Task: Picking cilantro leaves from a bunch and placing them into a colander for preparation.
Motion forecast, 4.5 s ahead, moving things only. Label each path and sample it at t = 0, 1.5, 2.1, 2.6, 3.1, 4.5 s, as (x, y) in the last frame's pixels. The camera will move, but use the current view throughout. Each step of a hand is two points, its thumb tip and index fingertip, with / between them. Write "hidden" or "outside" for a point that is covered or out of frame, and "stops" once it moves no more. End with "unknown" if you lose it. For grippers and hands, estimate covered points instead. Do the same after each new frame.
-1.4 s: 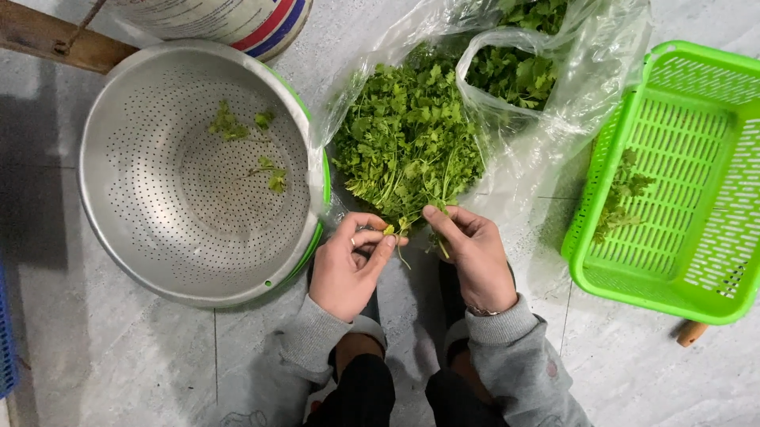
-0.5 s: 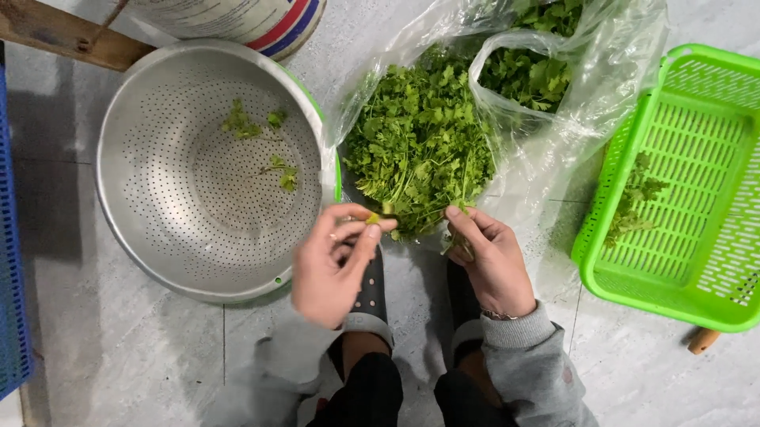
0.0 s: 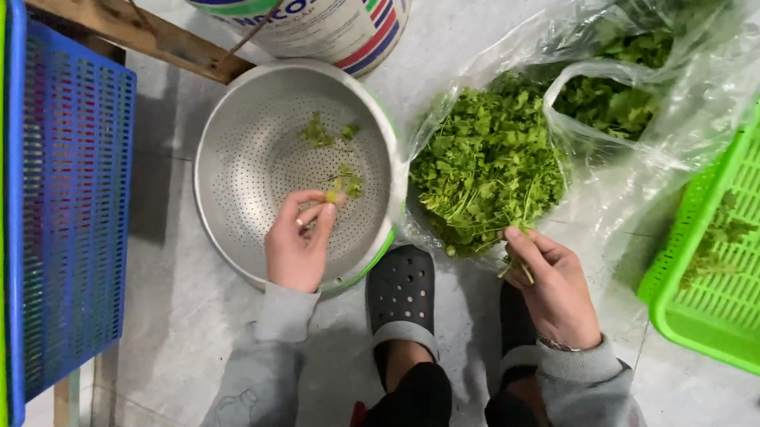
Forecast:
leafy cilantro sprigs: (518, 243) (502, 251) (506, 251) (501, 251) (500, 250) hidden
small yellowish cilantro leaf: (331, 196) (353, 186) (353, 186) (353, 186) (353, 186) hidden
left hand: (331, 206)/(327, 195) (468, 252)/(478, 242) (468, 251)/(476, 241) (470, 252)/(478, 244) (467, 251)/(476, 241) (473, 263)/(479, 260)
right hand: (508, 227)/(504, 245) (485, 255)/(492, 241) (501, 252)/(504, 246) (491, 256)/(496, 249) (496, 253)/(496, 252) (652, 236)/(552, 210)

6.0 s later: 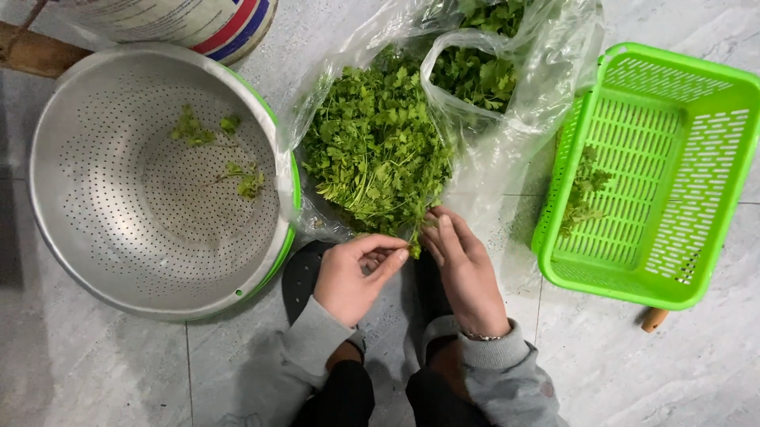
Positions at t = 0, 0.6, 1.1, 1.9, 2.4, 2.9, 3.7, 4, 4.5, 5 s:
leafy cilantro sprigs: (427, 219) (431, 227) (432, 225) (444, 227) (445, 226) (455, 230) (422, 221) stops
left hand: (405, 255)/(406, 246) (392, 225)/(394, 208) (423, 257)/(429, 251) (438, 243)/(431, 224) (410, 228)/(408, 224) (239, 190)/(241, 173) (418, 243)/(417, 225) (416, 245)/(406, 197) (416, 246)/(401, 192) (403, 240)/(388, 187)
right hand: (442, 215)/(436, 206) (437, 221)/(430, 215) (443, 218)/(437, 214) (446, 241)/(441, 244) (447, 230)/(438, 235) (460, 260)/(430, 231) (432, 273)/(421, 231) (432, 272)/(431, 235) (426, 273)/(422, 242) (443, 267)/(426, 235)

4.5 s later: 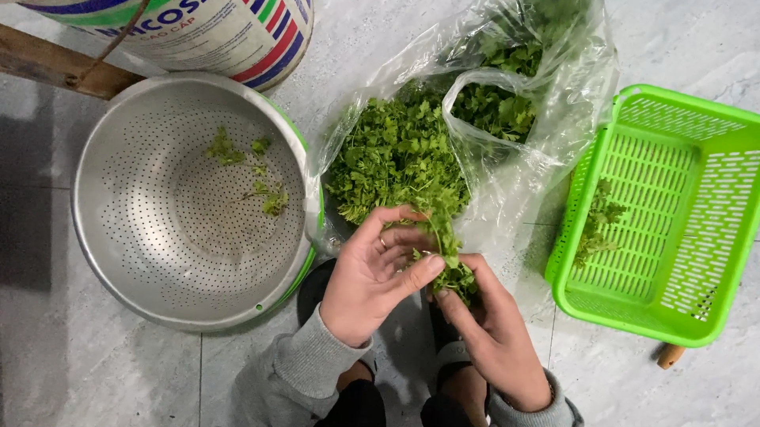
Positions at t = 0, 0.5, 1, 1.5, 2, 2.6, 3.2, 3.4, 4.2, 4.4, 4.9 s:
leafy cilantro sprigs: (444, 247) (440, 250) (477, 250) (492, 248) (495, 247) (491, 250) (489, 252) (497, 251) (508, 251) (479, 247) (447, 246)
left hand: (434, 272)/(421, 220) (422, 265)/(410, 214) (408, 250)/(424, 227) (413, 266)/(420, 242) (461, 298)/(465, 276) (461, 291)/(454, 281) (458, 289)/(456, 272) (456, 287)/(454, 273) (320, 229)/(293, 195) (339, 244)/(324, 199) (446, 269)/(464, 244)
right hand: (442, 299)/(438, 268) (458, 293)/(442, 261) (485, 276)/(467, 262) (498, 267)/(463, 228) (492, 277)/(465, 231) (485, 279)/(455, 235) (487, 279)/(454, 234) (495, 278)/(461, 236) (507, 276)/(472, 248) (478, 279)/(444, 252) (442, 300)/(439, 275)

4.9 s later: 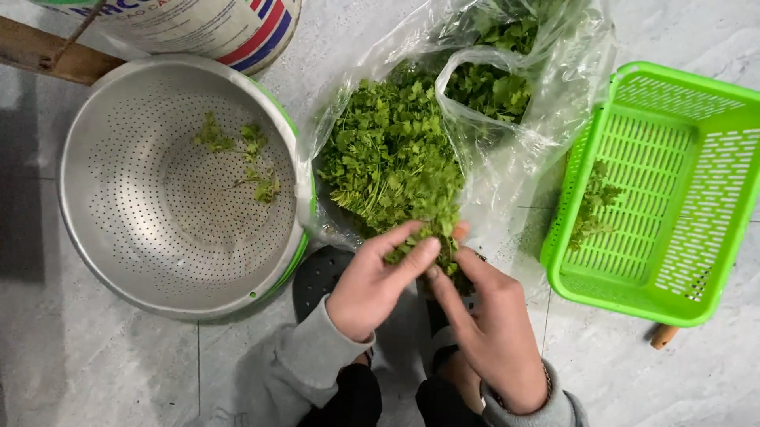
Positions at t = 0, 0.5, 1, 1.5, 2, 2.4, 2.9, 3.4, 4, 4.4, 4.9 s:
leafy cilantro sprigs: (437, 228) (433, 240) (448, 231) (480, 241) (503, 242) (593, 223) (588, 216) (579, 207) stops
left hand: (436, 252)/(455, 226) (399, 217)/(424, 210) (437, 243)/(447, 179) (472, 256)/(487, 198) (497, 243)/(511, 227) (471, 242)/(478, 228) (388, 282)/(394, 262) (379, 276)/(394, 237) (387, 271)/(399, 239) (421, 284)/(416, 267) (459, 272)/(464, 256)
right hand: (434, 283)/(431, 259) (443, 291)/(455, 238) (493, 272)/(468, 264) (510, 296)/(481, 273) (502, 304)/(480, 288) (586, 284)/(561, 277) (567, 271)/(575, 254) (574, 301)/(595, 258) (598, 273)/(624, 242) (537, 301)/(545, 269) (517, 284)/(527, 263)

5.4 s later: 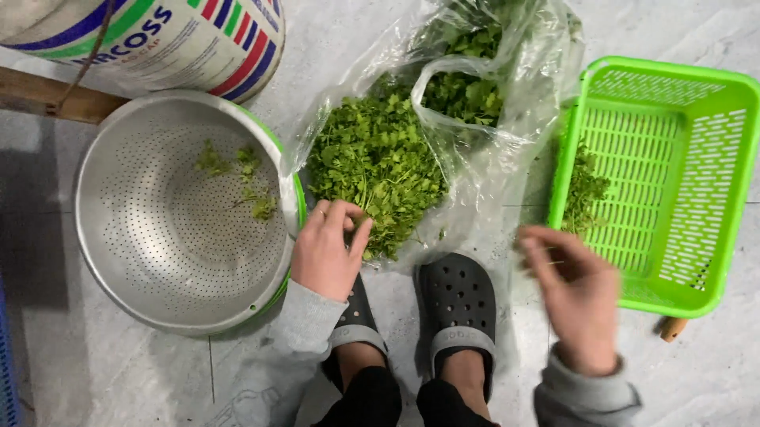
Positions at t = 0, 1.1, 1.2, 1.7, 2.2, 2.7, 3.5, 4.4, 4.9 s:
small cilantro leaf with stem: hidden (411, 221) (416, 218) (419, 221) (419, 236) hidden hidden hidden hidden
left hand: (370, 225)/(359, 222) (359, 219)/(354, 215) (358, 218)/(353, 215) (359, 217)/(353, 210) (416, 256)/(416, 243) (290, 199)/(310, 185) (356, 270)/(355, 271) (378, 276)/(375, 274) (381, 279)/(376, 279)
right hand: (519, 247)/(521, 232) (415, 237)/(415, 235) (420, 240)/(418, 236) (419, 255)/(414, 248) (422, 269)/(414, 261) (431, 250)/(433, 248) (450, 291)/(454, 289) (452, 252)/(455, 242) (447, 237)/(452, 241)

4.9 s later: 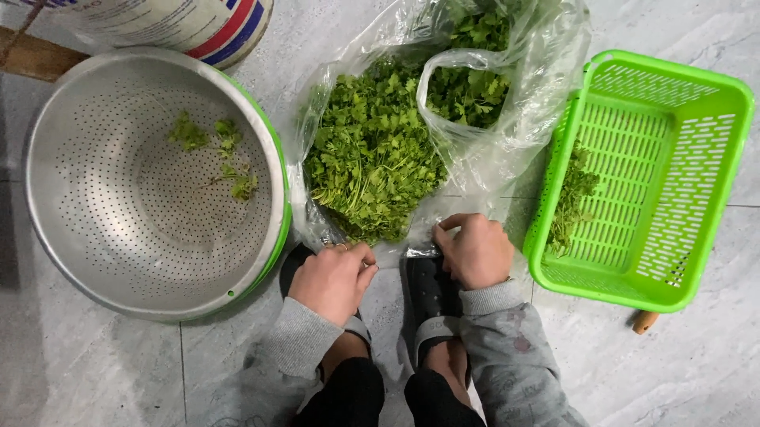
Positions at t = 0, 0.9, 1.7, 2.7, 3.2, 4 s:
large bunch of cilantro: (374, 168) (374, 168) (374, 168) (392, 164) (385, 171) (366, 168)
left hand: (371, 272)/(365, 272) (369, 250)/(365, 229) (369, 205)/(351, 192) (397, 223)/(383, 210) (401, 249)/(382, 229) (402, 244)/(406, 206)
right hand: (439, 230)/(443, 234) (570, 226)/(569, 222) (389, 218)/(386, 213) (402, 209)/(389, 228) (404, 227)/(397, 220) (407, 254)/(412, 196)

